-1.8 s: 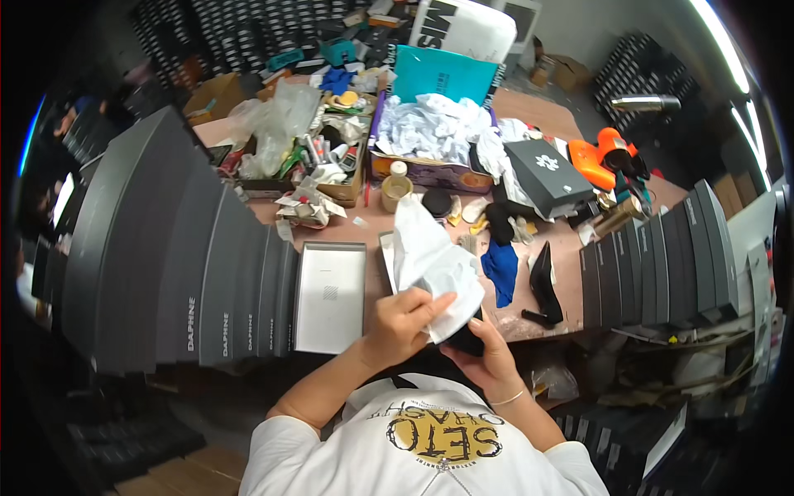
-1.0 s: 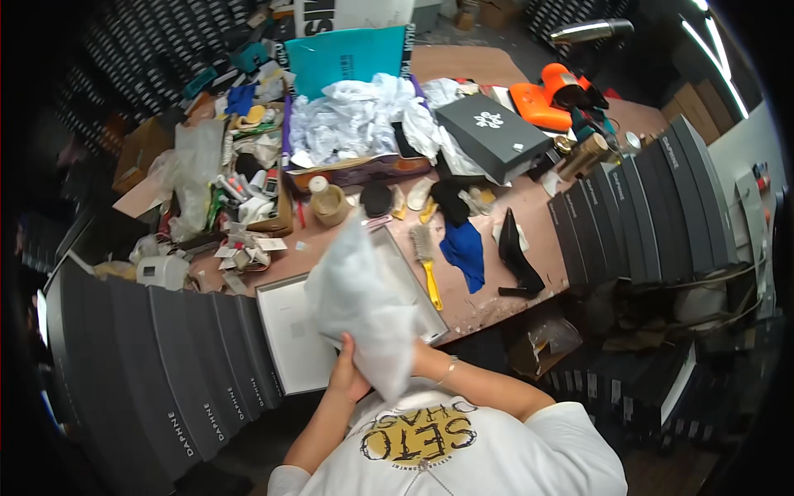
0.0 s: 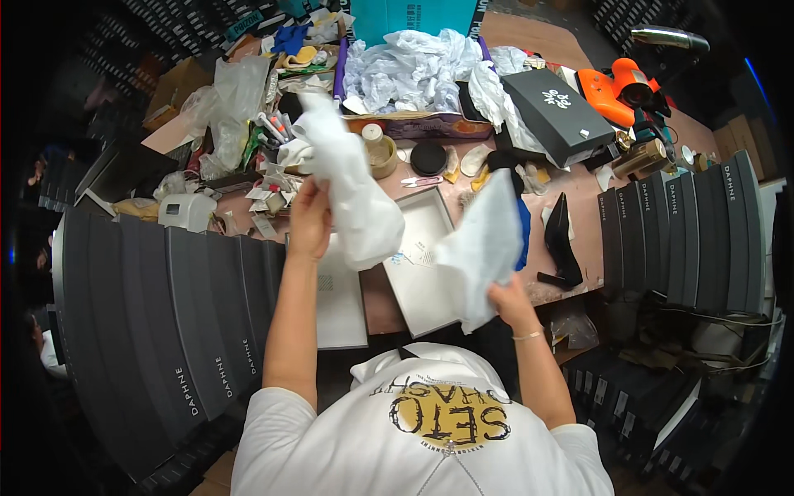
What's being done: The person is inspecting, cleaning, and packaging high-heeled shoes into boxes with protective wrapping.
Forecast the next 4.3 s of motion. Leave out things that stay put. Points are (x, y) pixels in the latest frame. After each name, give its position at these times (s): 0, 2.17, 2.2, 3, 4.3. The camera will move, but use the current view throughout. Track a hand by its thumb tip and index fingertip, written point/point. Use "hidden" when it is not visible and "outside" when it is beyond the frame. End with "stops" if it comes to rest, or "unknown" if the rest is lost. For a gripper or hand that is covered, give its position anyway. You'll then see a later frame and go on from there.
black high-heeled shoe: (489, 254) hidden hidden hidden (407, 277)
black high-heeled shoe: (560, 244) (409, 295) (403, 289) (429, 277) (505, 280)
white shoe dust bag: (481, 252) (405, 263) stops
white shoe dust bag: (351, 186) (288, 210) (287, 215) (339, 237) (490, 275)
left hand: (329, 187)/(332, 178) (347, 228)/(338, 226) (348, 236)/(340, 232) (356, 259)/(353, 244) (493, 356)/(511, 343)
right hand: (483, 283)/(477, 271) (470, 330)/(456, 311) (456, 324)/(444, 306) (493, 288)/(456, 285) (511, 306)/(499, 284)

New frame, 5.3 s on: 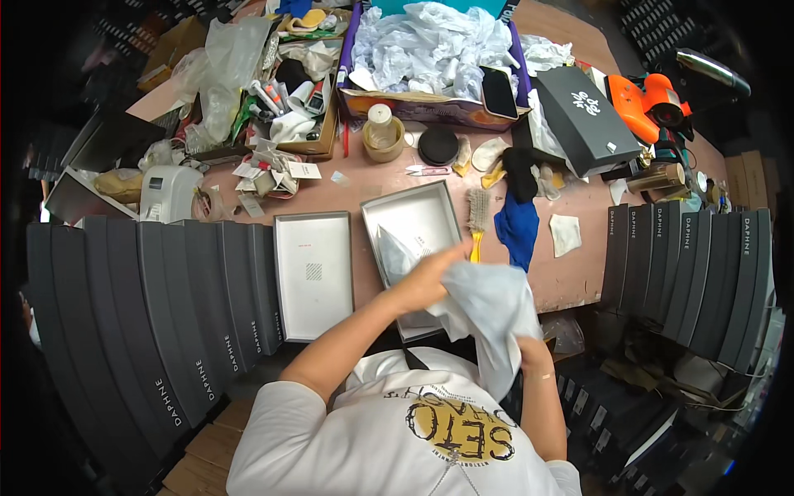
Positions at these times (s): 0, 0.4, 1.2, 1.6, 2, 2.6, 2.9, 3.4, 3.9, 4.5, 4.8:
black high-heeled shoe: (494, 308) (428, 245) (530, 151) (432, 240) (436, 257) stops
white shoe dust bag: (399, 263) (398, 257) (461, 266) (404, 255) (409, 275) stops
white shoe dust bag: (491, 312) (419, 246) (485, 162) (424, 241) (424, 261) stops
left hand: (459, 285)/(474, 240) (412, 301)/(423, 284) (481, 251)/(475, 250) (413, 284)/(415, 284) (352, 200)/(351, 194) (347, 182)/(342, 165) (346, 181)/(330, 171) (347, 188)/(327, 181) stops
right hand: (506, 336)/(501, 301) (427, 253)/(434, 222) (537, 225)/(555, 172) (434, 275)/(438, 241) (479, 438)/(458, 442) (574, 191)/(582, 154) (433, 83)/(419, 77) (414, 90)/(414, 92) (396, 115)/(387, 117) (370, 110)/(365, 114) (392, 99)/(396, 103)

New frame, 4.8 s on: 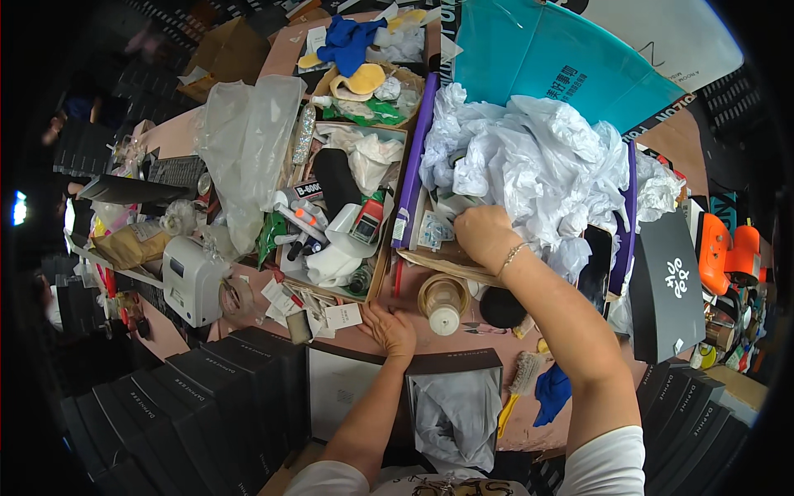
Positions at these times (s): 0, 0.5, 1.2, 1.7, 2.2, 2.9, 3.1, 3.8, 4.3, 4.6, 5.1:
gray shoebox lid with white logo: (347, 394) (347, 394) (347, 394) (347, 394) (347, 394) (347, 394) (347, 394) (347, 394) (347, 408) (462, 451) (443, 404)
left hand: (397, 311)/(374, 298) (398, 309)/(376, 297) (398, 308)/(376, 296) (397, 306)/(377, 295) (400, 305)/(379, 295) (401, 303)/(379, 293) (402, 303)/(380, 293) (402, 306)/(380, 286) (375, 435)/(366, 421) (399, 462)/(404, 441) (404, 414)/(406, 401)
right hand: (463, 229)/(466, 230) (437, 234)/(429, 234) (429, 228)/(436, 225) (427, 252)/(432, 252) (466, 233)/(467, 229) (463, 240)/(463, 234) (465, 234)/(466, 230) (484, 430)/(495, 421) (468, 446)/(487, 423) (488, 460)/(497, 432) (470, 410)/(473, 396)

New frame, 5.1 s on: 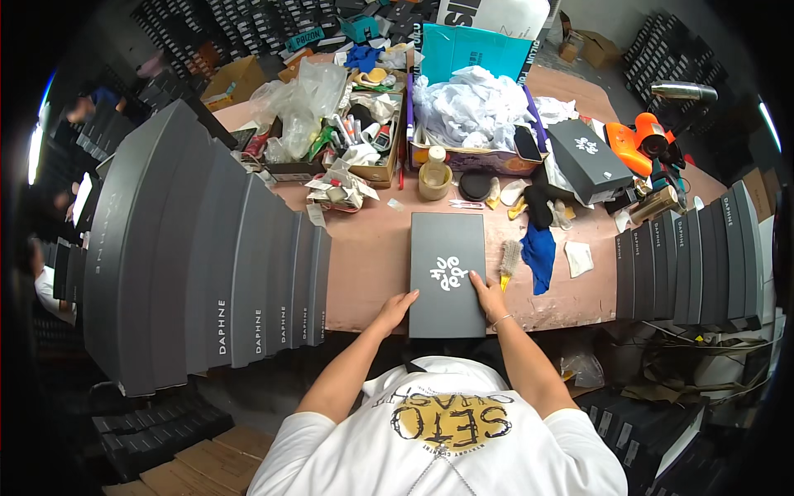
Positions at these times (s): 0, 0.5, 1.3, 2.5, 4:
gray shoebox base: (448, 283) (457, 289) (447, 252) (511, 304) (540, 306)
gray shoebox lid with white logo: (448, 274) (442, 248) (431, 232) (519, 243) (535, 271)
left hand: (416, 294)/(415, 296) (402, 271)/(430, 286) (388, 249)/(419, 262) (460, 306)/(478, 295) (508, 323)/(514, 311)
right hand: (472, 275)/(472, 280) (515, 273)/(505, 253) (600, 485)/(603, 484) (583, 368)/(624, 308) (565, 274)/(561, 271)

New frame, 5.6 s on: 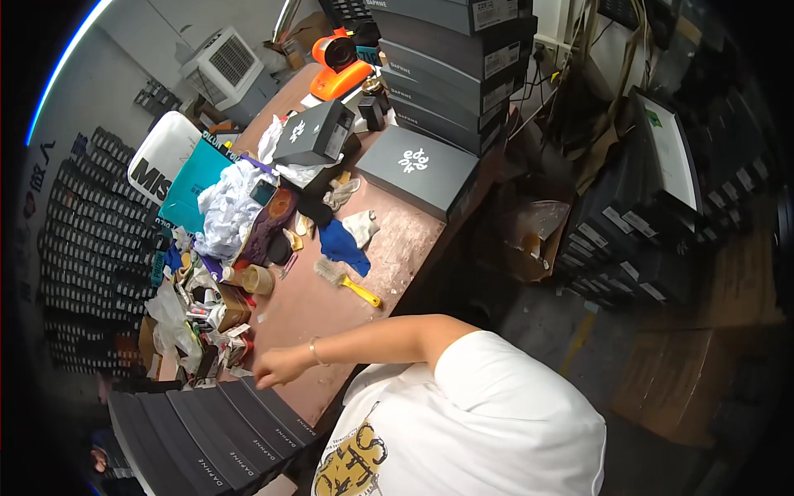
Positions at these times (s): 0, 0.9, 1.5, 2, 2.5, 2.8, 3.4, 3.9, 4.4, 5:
gray DAPHNE shoebox lid: (143, 453) (312, 318) (297, 309) (236, 383) (225, 398) (231, 325) (293, 310) (303, 281) (304, 303) (222, 336)
gray shoebox base: (167, 446) (334, 320) (325, 315) (272, 350) (268, 360) (298, 331) (327, 309) (314, 287) (330, 320) (290, 304)
right hand: (261, 387)/(267, 385) (349, 303)/(357, 303) (345, 297)/(353, 297) (307, 295)/(304, 295) (313, 292)/(314, 299) (296, 270)/(294, 274) (348, 284)/(358, 291) (352, 286)/(349, 311) (357, 293)/(368, 297) (332, 367)/(306, 344)

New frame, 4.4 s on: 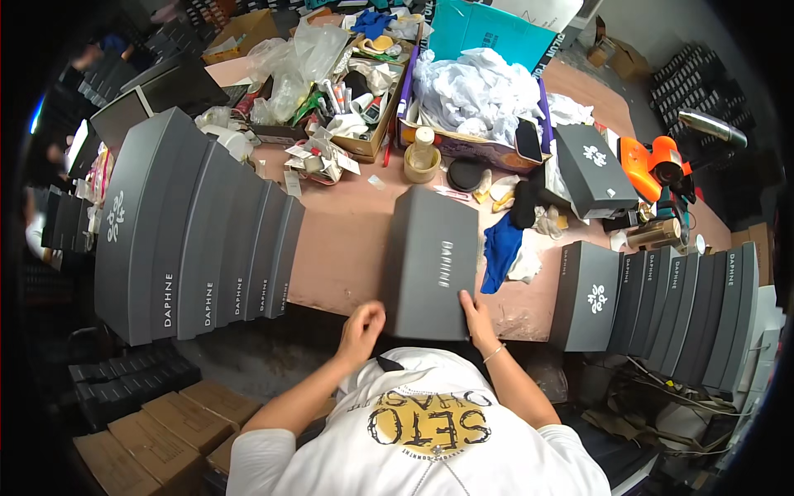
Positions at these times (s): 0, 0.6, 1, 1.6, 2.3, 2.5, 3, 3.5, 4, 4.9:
gray DAPHNE shoebox lid: (440, 264) (389, 242) (328, 214) (330, 225) (330, 225) (330, 225) (330, 225) (326, 219) (336, 221) (336, 221)
gray shoebox base: (416, 270) (437, 257) (437, 257) (433, 254) (426, 245) (423, 247) (414, 265) stops
dark shoe: hidden (438, 238) (438, 238) (438, 238) (431, 220) (430, 221) (428, 244) (445, 256) (453, 227) (449, 278)
translucent white shoe wrapper: hidden (435, 236) (435, 236) (435, 236) (429, 218) (427, 218) (426, 241) (445, 253) (454, 224) (405, 285)
white ribbed padding sheet: hidden (459, 254) (455, 229) (469, 223) (467, 208) (465, 212) (394, 244) stops
left hand: (390, 316)/(385, 305) (331, 259)/(325, 242) (330, 267)/(318, 238) (413, 328)/(407, 322) (414, 253)/(398, 253) (411, 265)/(396, 263) (404, 315)/(411, 278) (339, 240)/(321, 225) (425, 269)/(441, 261) (364, 265)/(371, 270)
right hand: (461, 293)/(455, 296) (394, 335)/(398, 290) (450, 282)/(450, 258) (473, 272)/(476, 265) (479, 235)/(478, 229) (478, 244)/(477, 236) (445, 264)/(460, 229) (464, 242)/(471, 204) (483, 256)/(500, 222) (458, 278)/(460, 232)

